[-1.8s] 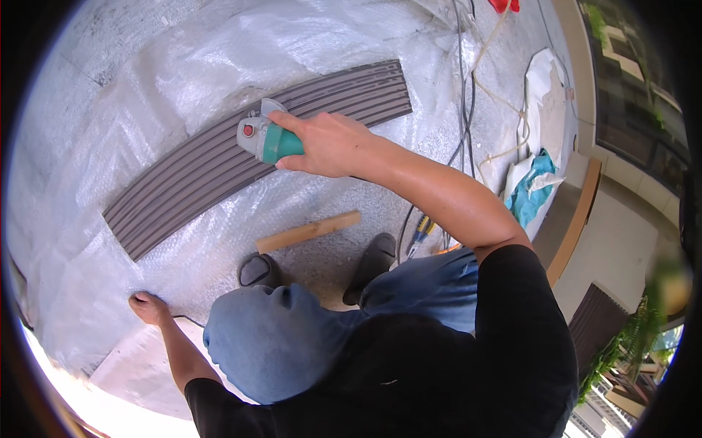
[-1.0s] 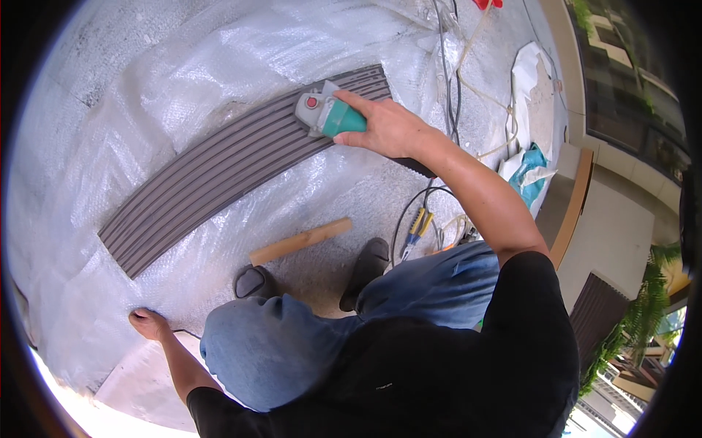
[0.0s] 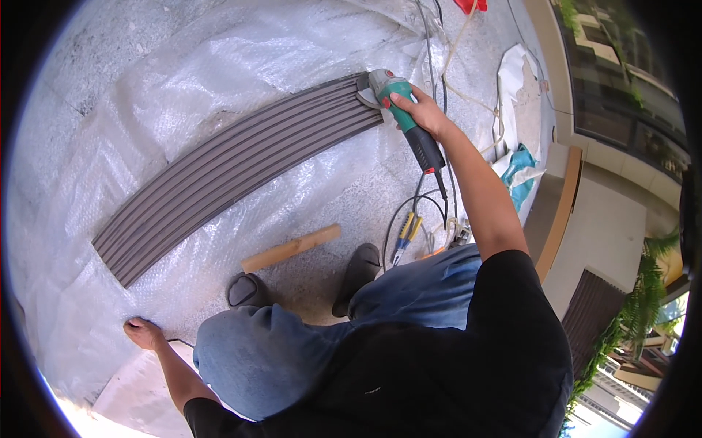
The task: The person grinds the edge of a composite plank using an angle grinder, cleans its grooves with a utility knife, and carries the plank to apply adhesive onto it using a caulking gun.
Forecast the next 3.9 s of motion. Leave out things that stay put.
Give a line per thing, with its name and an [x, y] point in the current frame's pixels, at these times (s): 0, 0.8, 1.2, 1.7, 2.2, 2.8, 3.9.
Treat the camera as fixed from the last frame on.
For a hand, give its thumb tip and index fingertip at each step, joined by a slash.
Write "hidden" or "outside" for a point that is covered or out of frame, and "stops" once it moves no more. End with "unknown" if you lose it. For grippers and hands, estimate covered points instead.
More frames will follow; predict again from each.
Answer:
green and black angle grinder: [406, 118] [388, 132] [347, 165] [317, 174] [292, 174] [224, 192] [166, 225]
right hand: [391, 96]/[397, 89] [373, 110]/[380, 103] [329, 138]/[339, 129] [299, 148]/[319, 137] [269, 148]/[290, 134] [203, 212]/[214, 154] [155, 246]/[151, 191]

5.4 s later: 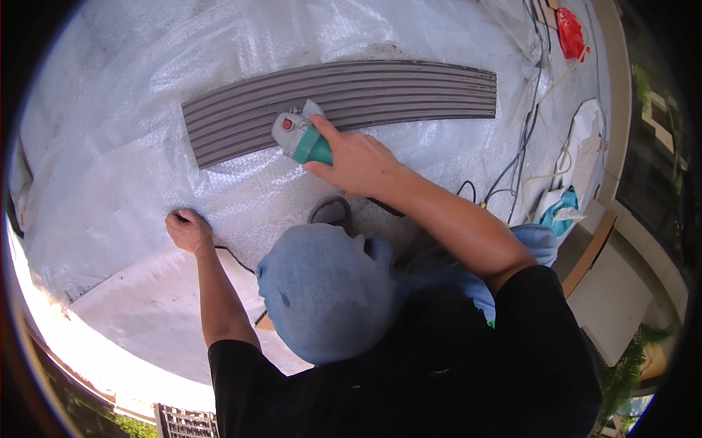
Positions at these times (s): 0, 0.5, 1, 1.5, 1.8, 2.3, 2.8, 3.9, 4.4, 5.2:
green and black angle grinder: [320, 149] [399, 144] [390, 153] [350, 164] [364, 156] [377, 153] [326, 129] [476, 108] [483, 102] [495, 120]
left hand: [182, 209]/[180, 212] [181, 209]/[177, 211] [181, 210]/[180, 214] [181, 208]/[179, 213] [182, 210]/[181, 215] [184, 209]/[183, 212] [184, 209]/[183, 213] [176, 201]/[172, 203] [247, 157]/[219, 136] [247, 157]/[215, 139]
right hand: [310, 168]/[320, 117] [388, 159]/[402, 113] [384, 164]/[400, 122] [341, 181]/[348, 133] [355, 175]/[366, 127] [364, 168]/[375, 120] [310, 146]/[324, 96] [464, 112]/[478, 85] [472, 101]/[481, 75] [487, 124]/[496, 99]

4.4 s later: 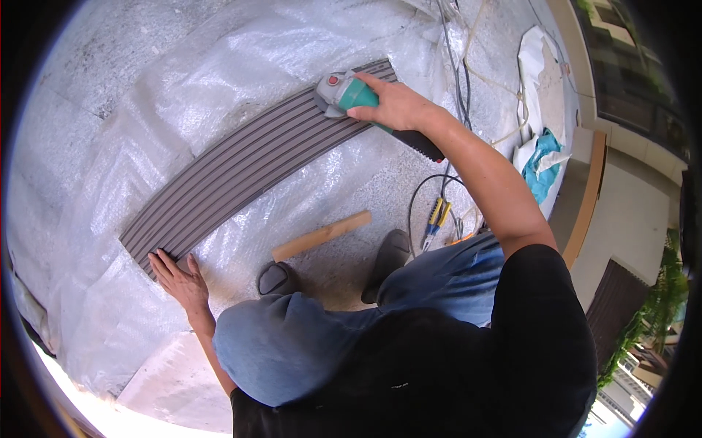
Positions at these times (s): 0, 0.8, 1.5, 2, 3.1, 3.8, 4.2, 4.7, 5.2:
green and black angle grinder: [369, 105] [397, 115] [417, 107] [403, 112] [366, 151] [429, 118] [413, 130] [429, 130] [378, 159]
right hand: [351, 114]/[359, 74] [385, 127]/[391, 90] [404, 110]/[412, 80] [391, 119]/[398, 86] [361, 170]/[358, 125] [417, 125]/[424, 93] [402, 143]/[408, 106] [417, 138]/[427, 105] [372, 174]/[372, 130]

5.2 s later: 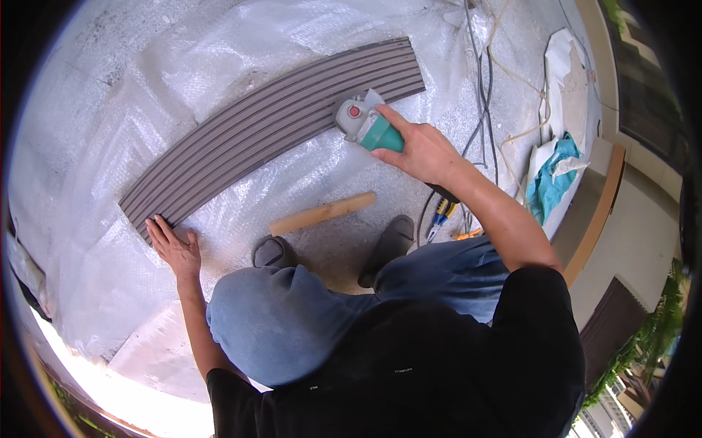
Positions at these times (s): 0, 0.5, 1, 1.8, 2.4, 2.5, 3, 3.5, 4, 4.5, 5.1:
green and black angle grinder: [386, 138] [446, 120] [223, 213] [150, 277] [353, 154] [277, 197] [155, 234] [95, 274] [102, 278] [104, 276] [107, 273]
orange air blow gun: [469, 234] [469, 234] [469, 234] [469, 234] [469, 234] [469, 234] [469, 234] [469, 234] [469, 234] [469, 234] [462, 199]
left hand: [188, 228]/[157, 214] [187, 233]/[156, 218] [176, 245]/[150, 238] [172, 271]/[161, 263] [194, 241]/[184, 222] [245, 245]/[250, 202] [258, 247]/[253, 217] [136, 270]/[133, 278] [134, 250]/[125, 257] [125, 201]/[109, 204] [147, 227]/[131, 226]
right hand: [377, 153]/[382, 107] [435, 125]/[451, 91] [255, 212]/[246, 162] [195, 260]/[177, 219] [343, 140]/[365, 94] [270, 168]/[288, 113] [171, 208]/[175, 167] [345, 175]/[348, 133] [491, 218]/[499, 214] [430, 263]/[427, 261] [477, 229]/[482, 222]

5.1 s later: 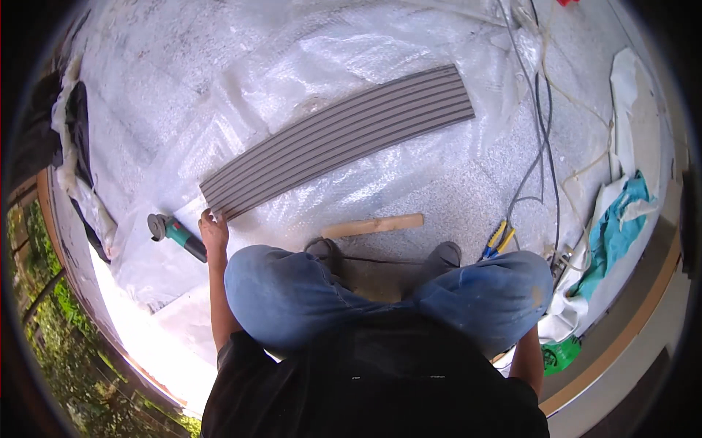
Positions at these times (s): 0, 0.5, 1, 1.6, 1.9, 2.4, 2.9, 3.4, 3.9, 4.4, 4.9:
grooved dark composite plank with tan back: [335, 136] [325, 137] [321, 135] [317, 166] [312, 168] [298, 160] [298, 172] [299, 174] [288, 185] [301, 176] [293, 180]
orange air blow gun: [500, 230] [468, 145] [261, 205] [488, 138] [497, 113] [263, 219] [428, 128] [415, 157] [296, 189] [499, 113] [388, 189]
left hand: [221, 212]/[208, 209] [221, 196]/[215, 201] [214, 198]/[218, 205] [205, 221]/[218, 216] [196, 230]/[205, 221] [180, 231]/[198, 230] [195, 232]/[198, 231] [179, 243]/[191, 228] [181, 242]/[195, 232] [181, 238]/[189, 228] [180, 241]/[191, 227]
right hand: [530, 271]/[537, 264] [460, 137]/[447, 138] [246, 232]/[262, 219] [459, 147]/[473, 154] [477, 121]/[496, 134] [233, 259]/[252, 238] [404, 151]/[428, 148] [389, 191]/[407, 183] [253, 239]/[268, 215] [478, 127]/[503, 130] [336, 232]/[360, 215]

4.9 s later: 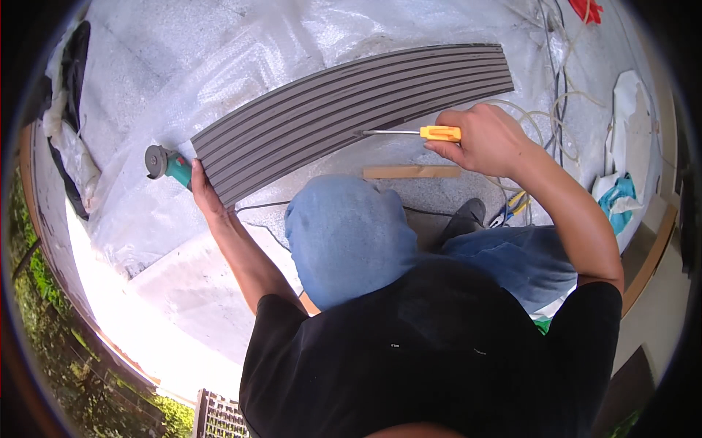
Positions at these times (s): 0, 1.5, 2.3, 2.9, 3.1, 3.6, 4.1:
grooved dark composite plank with tan back: [349, 106] [485, 66] hidden outside outside outside outside
orange air blow gun: [440, 134] [469, 161] [469, 161] [469, 161] [469, 161] hidden hidden
left hand: [195, 161]/[210, 147] [203, 96]/[251, 80] unknown
right hand: [431, 144]/[448, 135] [533, 260]/[545, 235] outside outside outside outside outside

